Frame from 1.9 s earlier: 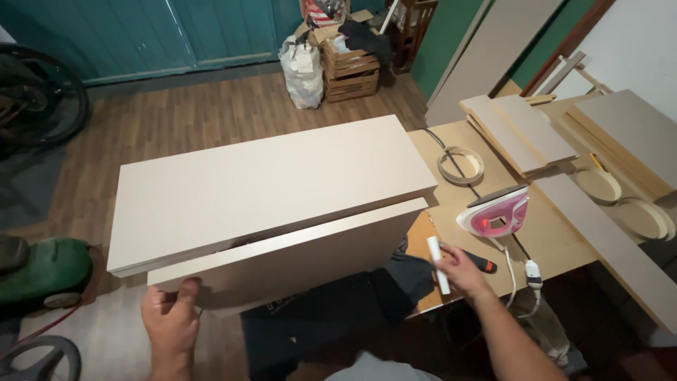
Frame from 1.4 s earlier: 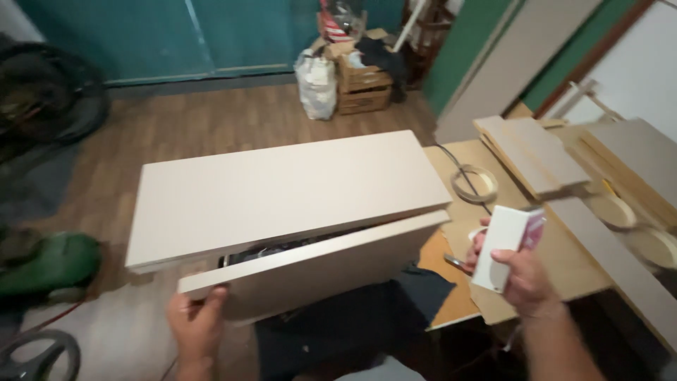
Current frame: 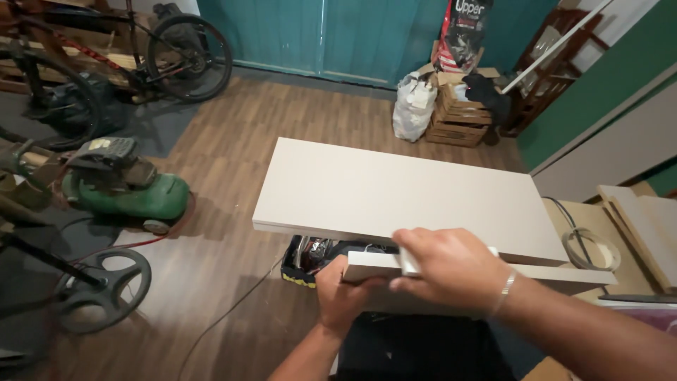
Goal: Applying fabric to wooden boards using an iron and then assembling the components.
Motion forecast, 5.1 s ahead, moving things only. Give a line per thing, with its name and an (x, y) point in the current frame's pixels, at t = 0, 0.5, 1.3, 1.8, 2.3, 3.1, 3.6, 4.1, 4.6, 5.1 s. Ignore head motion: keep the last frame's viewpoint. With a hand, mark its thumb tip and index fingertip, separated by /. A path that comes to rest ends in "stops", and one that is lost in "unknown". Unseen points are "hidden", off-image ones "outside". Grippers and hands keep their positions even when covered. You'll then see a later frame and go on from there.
small white block: (413, 261) (377, 265) (426, 266) (525, 274) (578, 276) (473, 258) (385, 253) (394, 251) (493, 260) (578, 267)
beige edge-banded board: (476, 290) (501, 292) (505, 290) (438, 292) (432, 286) (433, 284) (434, 293) (441, 293) (440, 288) (434, 277)
left hand: (385, 276)/(365, 273) (372, 274)/(350, 287) (373, 287)/(354, 286) (375, 286)/(354, 281) (363, 282)/(344, 272) (387, 274)/(363, 259) (390, 270)/(357, 275) (392, 271)/(363, 275) (379, 273)/(361, 260) (373, 268)/(357, 260)
right hand: (393, 287)/(402, 246) (359, 291)/(373, 253) (381, 301)/(387, 253) (504, 304)/(494, 247) (566, 298)/(544, 247) (467, 276)/(443, 237) (381, 277)/(367, 235) (387, 281)/(376, 239) (489, 280)/(467, 239) (573, 289)/(544, 241)

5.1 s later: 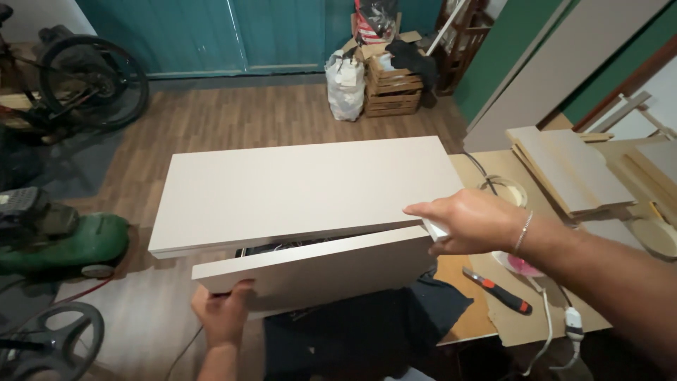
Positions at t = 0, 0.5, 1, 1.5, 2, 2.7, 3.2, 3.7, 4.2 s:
small white block: (437, 230) (418, 228) (349, 243) (320, 247) (266, 254) (360, 250) (430, 241) (380, 244) (289, 240)
beige edge-banded board: (323, 270) (327, 271) (320, 274) (362, 261) (350, 257) (303, 279) (323, 275) (326, 278) (379, 249)
left hand: (250, 280)/(241, 274) (254, 280)/(245, 274) (263, 276)/(239, 278) (265, 276)/(242, 283) (259, 285)/(243, 291) (257, 284)/(244, 280) (251, 285)/(240, 287) (256, 288)/(239, 284) (238, 287)/(227, 278)
right hand: (435, 253)/(406, 211) (405, 261)/(390, 206) (341, 269)/(320, 214) (238, 293)/(227, 231) (175, 301)/(163, 241) (307, 295)/(301, 228) (416, 276)/(399, 220) (368, 283)/(353, 222) (205, 306)/(193, 252)

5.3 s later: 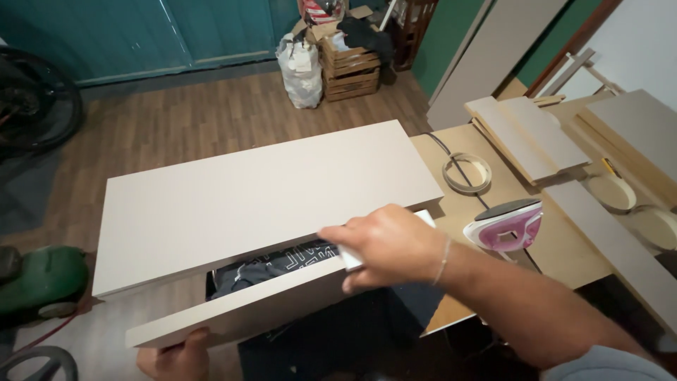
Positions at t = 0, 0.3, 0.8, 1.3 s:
small white block: (354, 255) (388, 243) (494, 214) (434, 294)
beige edge-banded board: (286, 300) (283, 297) (302, 291) (308, 293)
left hand: (206, 326)/(186, 329) (203, 325)/(186, 331) (202, 324)/(186, 313) (208, 339)/(198, 328)
right hand: (348, 293)/(322, 234) (380, 280)/(355, 222) (468, 245)/(467, 183) (396, 297)/(405, 261)

